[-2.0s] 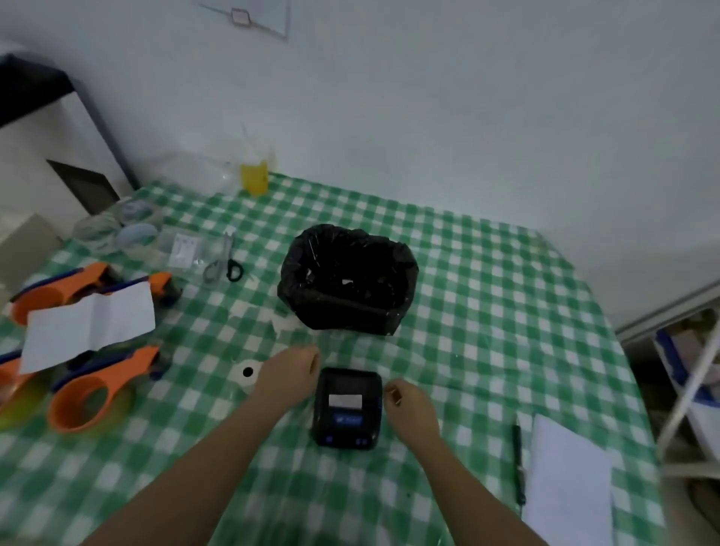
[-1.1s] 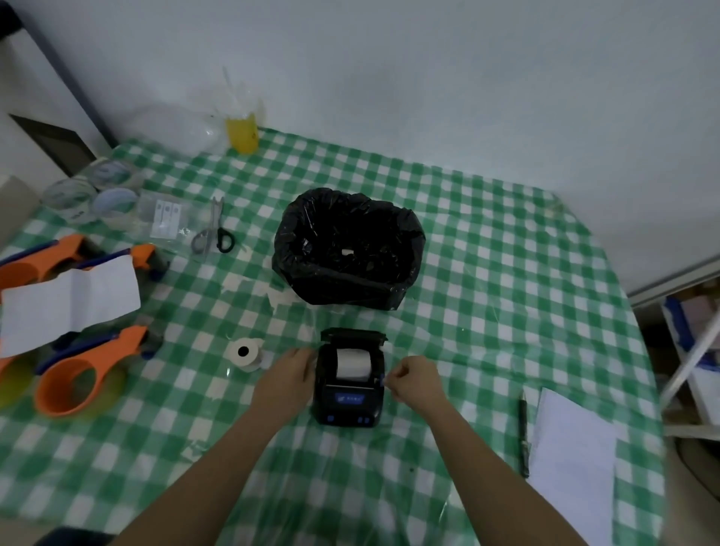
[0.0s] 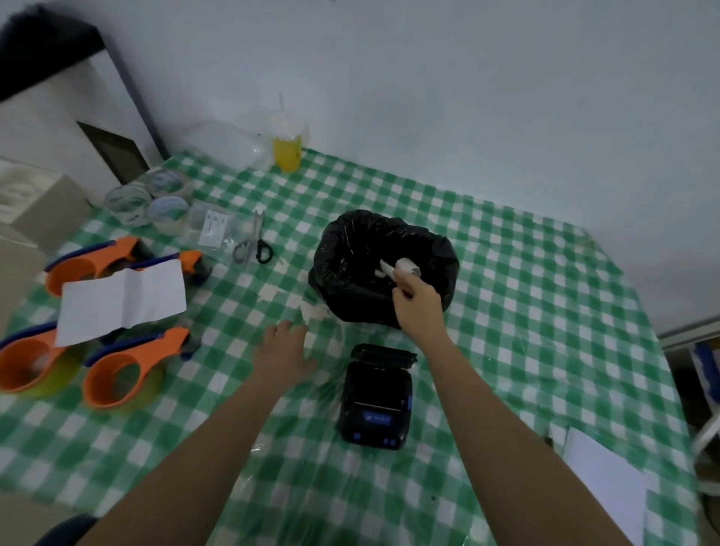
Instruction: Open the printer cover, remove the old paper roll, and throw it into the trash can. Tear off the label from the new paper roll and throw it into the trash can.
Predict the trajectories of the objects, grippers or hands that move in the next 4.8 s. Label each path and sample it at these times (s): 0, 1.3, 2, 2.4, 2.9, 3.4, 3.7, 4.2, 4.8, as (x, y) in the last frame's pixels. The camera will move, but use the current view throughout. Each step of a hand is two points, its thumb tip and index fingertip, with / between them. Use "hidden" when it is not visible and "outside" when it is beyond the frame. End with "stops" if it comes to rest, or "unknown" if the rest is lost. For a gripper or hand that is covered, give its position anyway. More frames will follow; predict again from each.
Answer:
full white paper roll: hidden (407, 310) (417, 315) (421, 315) (418, 323) (422, 323) (421, 324) (437, 300) (424, 299)
small red-bordered sticker label: hidden (419, 304) (427, 296) hidden hidden hidden hidden (448, 293) (445, 295)
left hand: (314, 359)/(304, 327) (421, 313)/(418, 292) (422, 303)/(431, 294) (421, 304)/(416, 303) (421, 308)/(417, 313) (417, 301)/(424, 307) (415, 302)/(419, 308) (433, 312)/(439, 281) (426, 320)/(432, 290)
right hand: (399, 289)/(394, 272) (424, 300)/(415, 292) (429, 298)/(414, 295) (435, 298)/(425, 300) (434, 305)/(424, 309) (438, 305)/(427, 312) (439, 306)/(425, 311) (457, 300)/(454, 280) (450, 303)/(446, 302)

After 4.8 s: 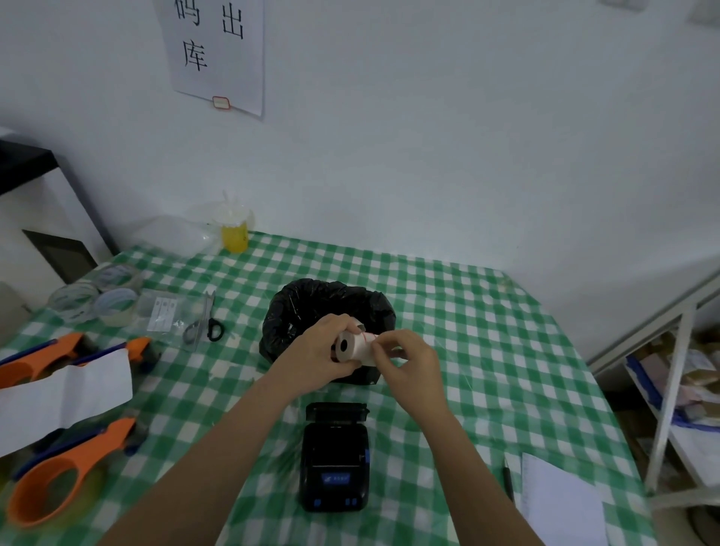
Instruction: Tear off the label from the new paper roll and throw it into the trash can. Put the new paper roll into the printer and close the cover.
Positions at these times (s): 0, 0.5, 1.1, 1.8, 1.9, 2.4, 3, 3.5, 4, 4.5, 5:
full white paper roll: (354, 347) (352, 346) (351, 350) (341, 352) (335, 354) (314, 337) (320, 330) (344, 398) (332, 441) stops
small red-bordered sticker label: (369, 340) (367, 337) (370, 337) (402, 334) (399, 337) (358, 325) (341, 328) (327, 331) stops
left hand: (359, 365)/(360, 337) (354, 365)/(354, 337) (352, 369)/(350, 341) (339, 369)/(336, 344) (334, 369)/(330, 345) (316, 350)/(306, 331) (322, 340)/(314, 323) (337, 407)/(341, 384) (307, 407)/(313, 398) (314, 403)/(318, 391) (317, 410)/(323, 401)
right hand: (376, 347)/(373, 347) (376, 343)/(371, 344) (375, 337)/(370, 337) (402, 329)/(402, 334) (396, 332)/(398, 338) (359, 318)/(357, 317) (356, 311)/(345, 306) (346, 414)/(349, 392) (341, 454)/(345, 427) (350, 456)/(349, 439) (353, 453)/(352, 457)

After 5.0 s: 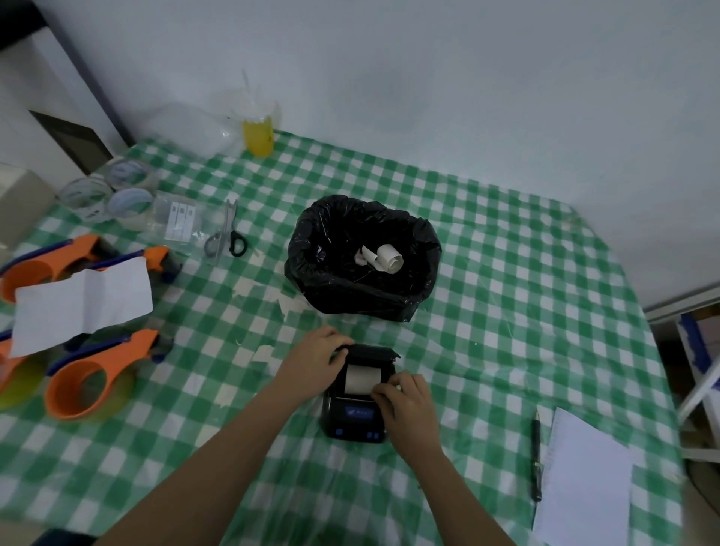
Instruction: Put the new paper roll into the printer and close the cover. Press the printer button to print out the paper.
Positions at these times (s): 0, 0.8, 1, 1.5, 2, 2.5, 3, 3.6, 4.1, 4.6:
black portable printer: (358, 401) (359, 400) (359, 399) (360, 399) (360, 398) (361, 386) stops
full white paper roll: (362, 381) (361, 397) (361, 397) (361, 397) (362, 397) (364, 385) stops
left hand: (345, 346)/(352, 336) (346, 385)/(342, 355) (345, 386)/(339, 356) (342, 383)/(330, 355) (339, 422)/(325, 376) (337, 420)/(340, 387) (336, 414)/(337, 376) (338, 414)/(333, 374) stops
right hand: (380, 391)/(378, 394) (378, 395)/(380, 392) (381, 382)/(396, 382) (376, 387)/(402, 387) (404, 426)/(397, 410) (390, 425)/(387, 400) (396, 425)/(403, 398) (396, 430)/(399, 399) stops

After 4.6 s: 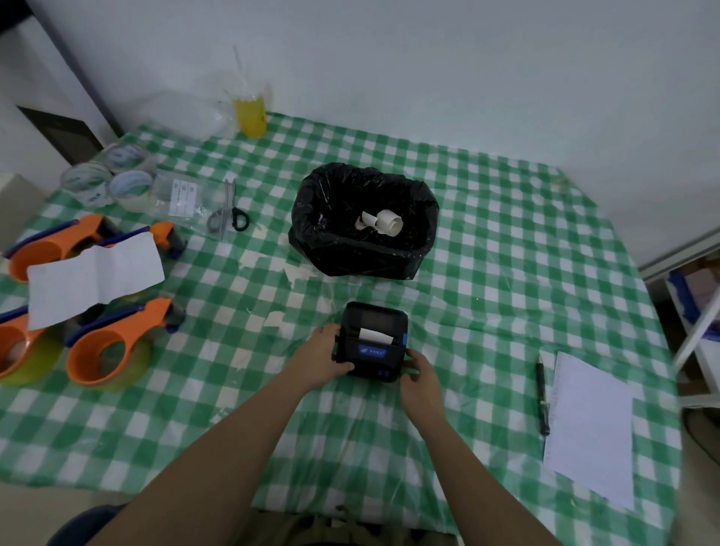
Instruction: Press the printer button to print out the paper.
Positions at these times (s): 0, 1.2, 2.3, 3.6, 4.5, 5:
left hand: (353, 366)/(341, 330) (354, 366)/(342, 329) (356, 367)/(345, 330) (343, 339)/(336, 323) stops
right hand: (408, 378)/(406, 350) (408, 382)/(410, 354) (397, 378)/(406, 353) (387, 374)/(405, 349) stops

